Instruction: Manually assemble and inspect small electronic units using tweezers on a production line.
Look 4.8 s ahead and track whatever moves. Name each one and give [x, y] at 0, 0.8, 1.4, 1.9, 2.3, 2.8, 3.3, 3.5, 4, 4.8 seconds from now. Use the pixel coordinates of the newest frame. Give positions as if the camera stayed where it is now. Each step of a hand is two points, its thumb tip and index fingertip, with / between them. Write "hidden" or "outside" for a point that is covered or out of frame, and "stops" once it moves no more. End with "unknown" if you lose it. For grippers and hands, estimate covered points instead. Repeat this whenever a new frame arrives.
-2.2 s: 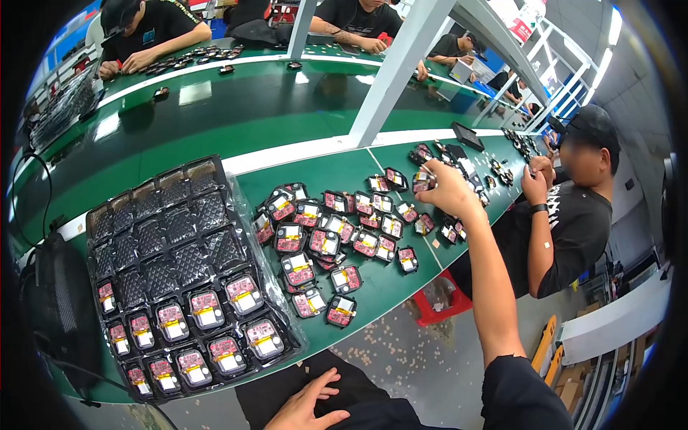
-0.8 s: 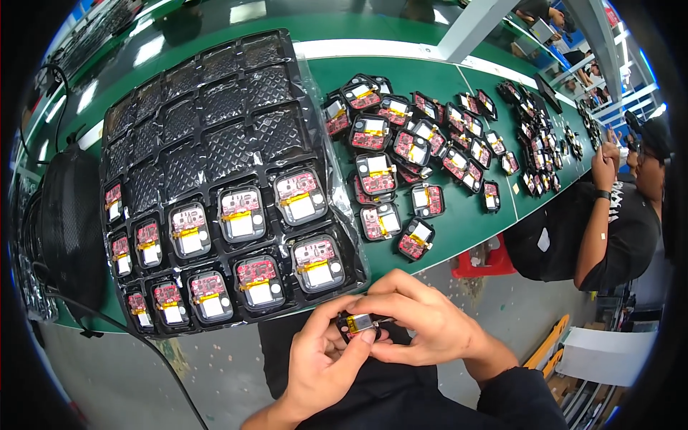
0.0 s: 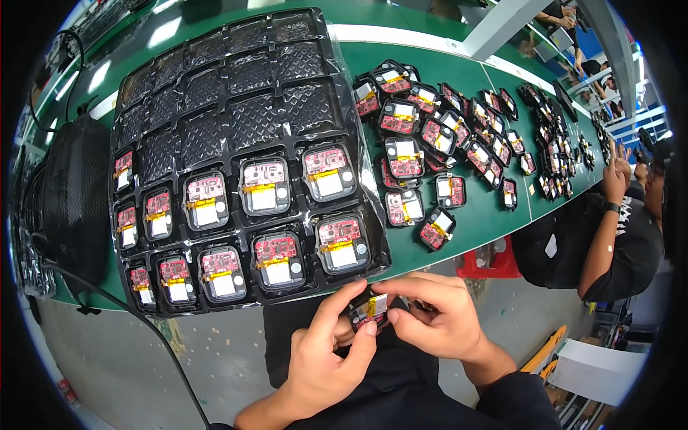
metal tweezers: [417, 306] [406, 314] [410, 326] [394, 354] [381, 374] [386, 326] [380, 321] [383, 320] [385, 321] [425, 283]
black unit with red circuit board and battery: [369, 311] [366, 309] [363, 312] [355, 315] [357, 327] [345, 329] [345, 329] [343, 331] [344, 328] [347, 322]
left hand: [370, 326]/[355, 283] [373, 326]/[359, 282] [364, 329]/[354, 282] [357, 330]/[359, 288] [354, 334]/[357, 294] [358, 344]/[355, 301] [361, 335]/[356, 292] [352, 337]/[350, 297] [355, 339]/[354, 296] [340, 338]/[347, 292]
right hand: [393, 314]/[378, 283] [379, 311]/[373, 276] [382, 308]/[374, 285] [378, 326]/[371, 319] [383, 364]/[361, 347] [404, 339]/[394, 318] [407, 335]/[403, 321] [405, 323]/[401, 311] [409, 329]/[407, 317] [441, 295]/[434, 275]

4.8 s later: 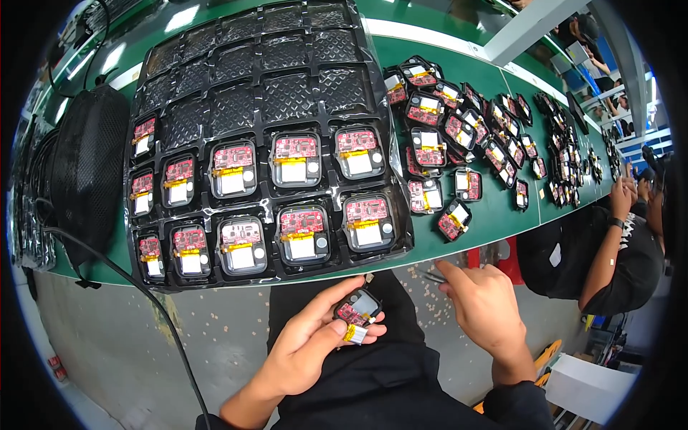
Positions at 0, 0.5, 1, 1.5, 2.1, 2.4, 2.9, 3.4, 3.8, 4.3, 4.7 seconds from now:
metal tweezers: [435, 277] [393, 315] [398, 311] [381, 312] [374, 310] [377, 313] [530, 168] [587, 127] hidden hidden hidden
black unit with red circuit board and battery: [358, 310] [357, 305] [354, 307] [355, 309] [361, 316] [369, 321] [503, 155] hidden hidden hidden hidden
black unit with red circuit board and battery: hidden hidden hidden hidden hidden hidden hidden hidden hidden [557, 102] [516, 80]
left hand: [350, 326]/[360, 279] [362, 318]/[351, 276] [358, 317]/[354, 286] [360, 316]/[359, 286] [356, 328]/[354, 281] [362, 335]/[364, 286] [384, 359]/[395, 310] [375, 339]/[383, 307] [374, 332]/[381, 301] [370, 323]/[380, 295] unknown
right hand: [450, 290]/[445, 270] [369, 335]/[375, 311] [384, 312]/[387, 300] [378, 313]/[376, 302] [369, 318]/[368, 304] [376, 320]/[376, 309] [511, 162]/[517, 155] [578, 124]/[572, 137] [559, 172]/[562, 177] [565, 125]/[566, 112] [542, 106]/[534, 95]

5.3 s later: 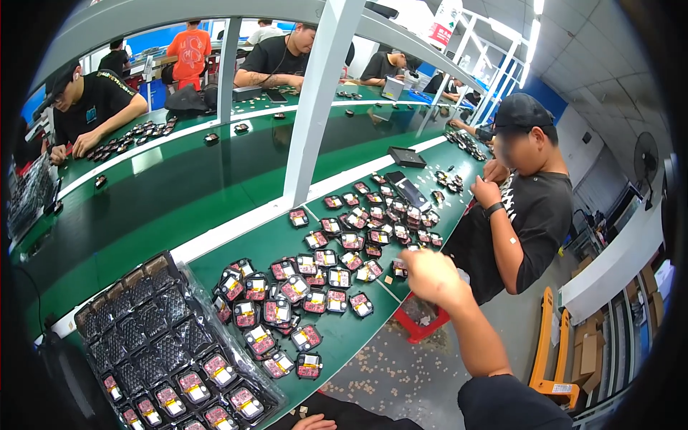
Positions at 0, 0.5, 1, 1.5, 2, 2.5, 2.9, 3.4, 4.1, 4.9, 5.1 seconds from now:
metal tweezers: hidden hidden hidden hidden [375, 293] [408, 360] hidden hidden [333, 421] [328, 423] [327, 423]
black unit with red circuit board and battery: [369, 271] [369, 271] [369, 271] [373, 280] [376, 289] [394, 355] outside outside [309, 427] stops
left hand: outside/[321, 415] outside [328, 405]/[318, 388] outside/[330, 424] [369, 421]/[366, 403] [335, 396]/[339, 389] outside/[327, 422] outside/[317, 416] [293, 425]/[303, 414] outside/[305, 417] outside/[304, 420]
right hand: [415, 270]/[407, 259] [418, 285]/[413, 270] [389, 311]/[391, 290] [360, 292]/[367, 278] [369, 300]/[375, 287] [386, 370]/[395, 347] outside [331, 425]/[319, 418] [350, 424]/[329, 416] stops

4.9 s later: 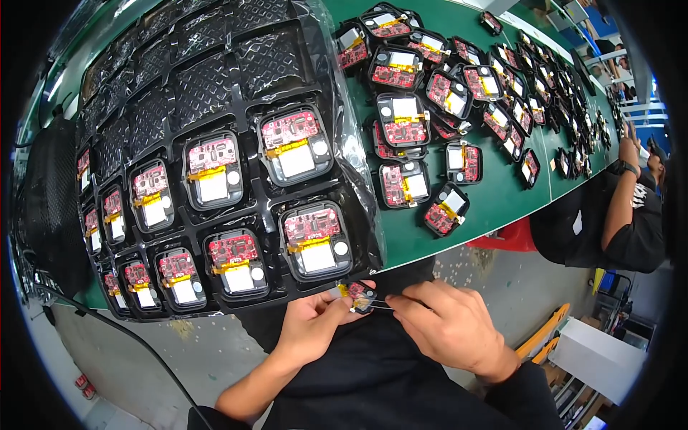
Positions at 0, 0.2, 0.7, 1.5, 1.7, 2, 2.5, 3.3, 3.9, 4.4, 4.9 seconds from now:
metal tweezers: [383, 304] [382, 305] [381, 300] [378, 299] [380, 295] [380, 296] [375, 293] [368, 297] stops
black unit with red circuit board and battery: [359, 297] [358, 297] [356, 295] [349, 295] [350, 293] [349, 295] [347, 292] [341, 293] [335, 291] stops
left hand: [346, 299]/[351, 274] [345, 299]/[348, 279] [349, 301]/[351, 280] [343, 301]/[345, 277] [343, 301]/[345, 278] [342, 301]/[342, 280] [341, 298]/[341, 274] [335, 302]/[330, 276] [332, 298]/[324, 272] [329, 291]/[318, 257] [329, 292]/[320, 262]
right hand: [408, 314]/[396, 298] [411, 318]/[399, 299] [407, 314]/[398, 297] [405, 310]/[396, 299] [405, 305]/[399, 294] [397, 303]/[393, 293] [396, 304]/[393, 293] [389, 310]/[387, 299] [381, 309]/[379, 300] [384, 303]/[379, 292] [379, 305]/[380, 292]

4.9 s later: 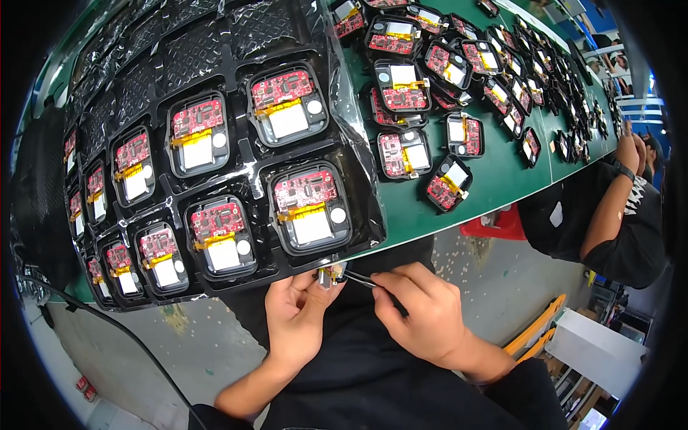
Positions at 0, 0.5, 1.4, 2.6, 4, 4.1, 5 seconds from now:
metal tweezers: [365, 281] [361, 281] [371, 273] [377, 276] [363, 294] [370, 291] [366, 290]
black unit with red circuit board and battery: [333, 273] [331, 274] [327, 273] [355, 282] [343, 278] stops
left hand: [325, 277]/[315, 246] [325, 278]/[314, 250] [318, 280]/[306, 254] [342, 283]/[344, 261] [327, 288]/[325, 254] [327, 287]/[325, 254] [328, 289]/[332, 257]
right hand: [378, 291]/[379, 276] [372, 293]/[375, 280] [388, 289]/[385, 270] [383, 291]/[372, 254] [383, 302]/[383, 293] [385, 304]/[384, 294] [386, 293]/[388, 284]

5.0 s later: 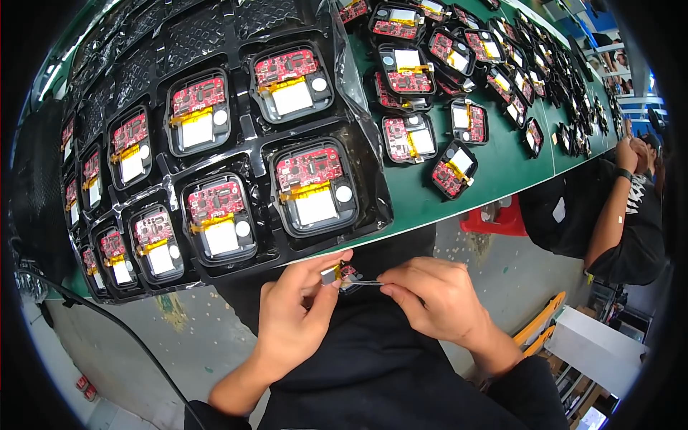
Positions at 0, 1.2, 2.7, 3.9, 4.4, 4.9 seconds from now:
metal tweezers: [369, 283] [380, 265] [382, 263] [374, 261] stops
black unit with red circuit board and battery: [345, 275] [342, 272] [334, 269] [338, 263] [335, 268] [341, 274]
left hand: [329, 282]/[333, 249] [342, 276]/[335, 253] [337, 273]/[330, 259] [349, 272]/[341, 243] [343, 282]/[332, 247] [341, 287]/[327, 235]
right hand: [389, 286]/[391, 277] [366, 278]/[370, 260] [361, 278]/[363, 275] [363, 258]/[364, 249] [357, 264]/[364, 254] [353, 273]/[356, 255]

